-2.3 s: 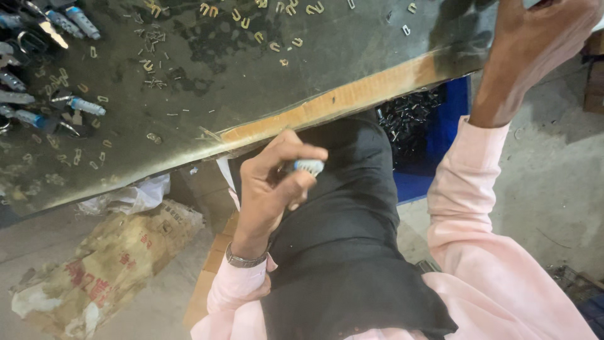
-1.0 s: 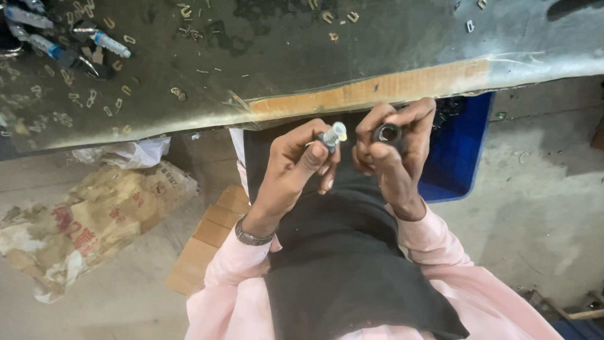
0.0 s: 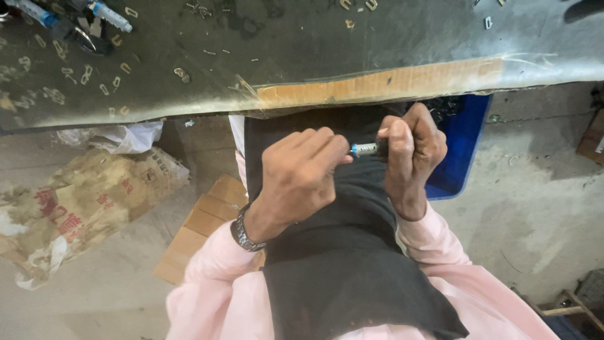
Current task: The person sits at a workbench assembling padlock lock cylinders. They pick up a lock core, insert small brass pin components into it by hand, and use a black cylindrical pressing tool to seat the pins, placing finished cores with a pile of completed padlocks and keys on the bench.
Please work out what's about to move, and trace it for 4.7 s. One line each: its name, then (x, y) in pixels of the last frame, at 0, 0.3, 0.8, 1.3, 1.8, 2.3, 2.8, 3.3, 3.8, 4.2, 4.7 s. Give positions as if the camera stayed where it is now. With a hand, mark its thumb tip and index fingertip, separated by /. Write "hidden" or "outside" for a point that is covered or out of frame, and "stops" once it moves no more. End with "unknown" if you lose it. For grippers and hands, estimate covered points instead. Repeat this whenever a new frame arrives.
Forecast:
silver lock core with key: hidden hidden hidden hidden (370, 144) (377, 119) (378, 116) (360, 119) (358, 115) stops
left hand: (345, 153)/(337, 156) (360, 164)/(366, 152) unknown
right hand: (396, 117)/(392, 136) (382, 126)/(390, 147) (454, 131)/(469, 127) (372, 149)/(379, 120) (359, 146)/(349, 137) (383, 127)/(369, 120) (379, 132)/(373, 113) (366, 135)/(365, 121) (363, 132)/(362, 118) stops

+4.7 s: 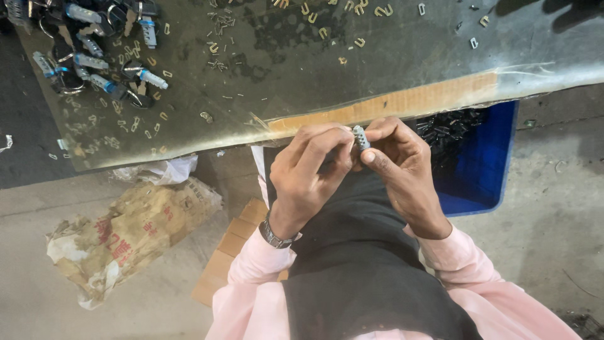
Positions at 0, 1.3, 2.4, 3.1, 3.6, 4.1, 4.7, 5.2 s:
silver lock core with key: (361, 138) (365, 151) (374, 168) (355, 152) (371, 156) (388, 161) (403, 167) hidden
black cylindrical lock housing: hidden hidden outside (409, 146) (395, 156) (385, 164) (421, 168) hidden
left hand: (348, 141)/(344, 132) (360, 156)/(359, 131) (364, 168)/(376, 135) (344, 161)/(353, 160) (358, 160)/(355, 155) (363, 172)/(369, 164) (365, 177)/(356, 158) (155, 34)/(134, 49)
right hand: (364, 152)/(366, 140) (366, 166)/(371, 154) outside (417, 165)/(417, 128) (411, 136)/(407, 141) (389, 136)/(399, 155) (428, 140)/(431, 158) (446, 135)/(451, 127)

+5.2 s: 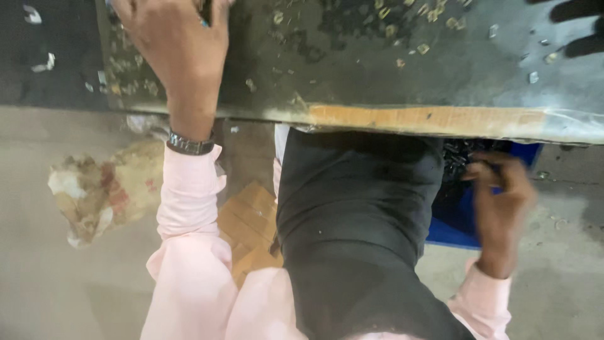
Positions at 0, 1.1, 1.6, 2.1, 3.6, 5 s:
silver lock core with key: hidden (437, 159) (397, 147) (397, 142) (398, 151) (378, 150)
left hand: outside/(199, 3) (363, 140)/(369, 116) (365, 145)/(365, 133) (369, 147)/(371, 136) (385, 152)/(386, 136) (365, 156)/(379, 148)
right hand: (473, 164)/(480, 157) (440, 161)/(410, 162) (393, 159)/(396, 139) (400, 155)/(398, 141) (398, 163)/(404, 160) (516, 171)/(477, 145)

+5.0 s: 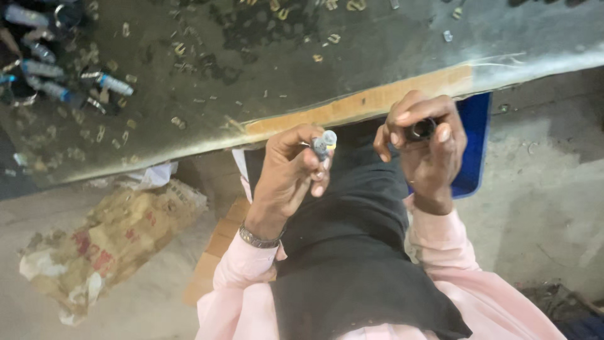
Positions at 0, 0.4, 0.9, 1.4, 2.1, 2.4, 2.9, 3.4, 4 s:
silver lock core with key: (324, 144) (341, 155) (353, 152) (356, 169) hidden hidden hidden hidden hidden
black cylindrical lock housing: (421, 129) (384, 148) (376, 150) (372, 165) hidden hidden hidden hidden hidden
silver lock core with key: (116, 85) (116, 85) (116, 85) (116, 85) (116, 85) (132, 80) (366, 153) (355, 139) (346, 144)
left hand: (312, 156)/(325, 142) (326, 160)/(332, 154) (336, 157)/(330, 148) (350, 170)/(355, 160) (123, 99)/(104, 79) (147, 90)/(144, 76) (353, 102)/(328, 31) (315, 150)/(308, 142) (317, 153)/(310, 147)
right hand: (449, 132)/(412, 113) (413, 143)/(389, 131) (389, 129)/(383, 142) (366, 134)/(375, 158) (455, 127)/(479, 111) (346, 151)/(365, 124) (353, 154)/(345, 154) (353, 149)/(352, 130) (358, 140)/(338, 145)

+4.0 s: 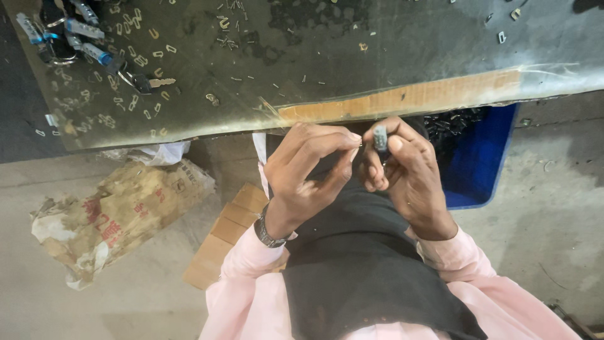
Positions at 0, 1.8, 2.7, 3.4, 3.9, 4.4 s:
silver lock core with key: (380, 140) (337, 148) (357, 135) (367, 155) (450, 149) hidden
black cylindrical lock housing: hidden hidden (407, 134) (379, 155) (479, 155) hidden
left hand: (352, 145)/(349, 139) (345, 157)/(341, 130) (335, 138)/(342, 135) (346, 168)/(353, 160) (271, 113)/(257, 98) (153, 22)/(141, 14)
right hand: (395, 137)/(372, 141) outside (423, 136)/(425, 114) (389, 131)/(397, 135) (485, 136)/(486, 141) (432, 139)/(435, 126)

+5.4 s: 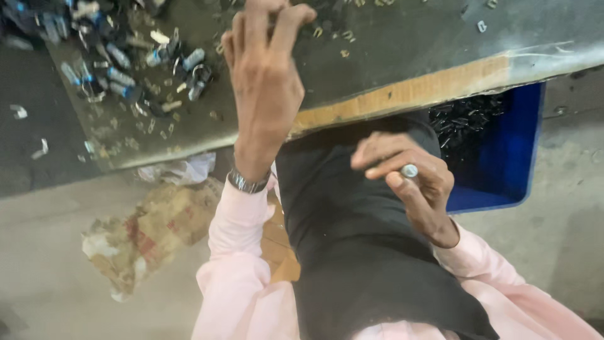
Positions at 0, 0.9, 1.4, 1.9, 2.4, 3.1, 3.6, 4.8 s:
silver lock core with key: (409, 171) (389, 157) (375, 144) (356, 144) (324, 144) (255, 163) (288, 126) (372, 156)
black cylindrical lock housing: hidden hidden hidden hidden hidden hidden outside (392, 153)
left hand: (286, 47)/(306, 20) (370, 129)/(365, 79) (328, 141)/(323, 129) (321, 150)/(317, 142) (291, 151)/(273, 143) (266, 173)/(254, 153) (270, 142)/(292, 117) (354, 162)/(351, 154)
right hand: (392, 173)/(375, 173) (379, 169)/(382, 143) (372, 154)/(372, 143) (358, 157)/(352, 143) (321, 158)/(329, 148) outside outside (400, 127)/(398, 136)

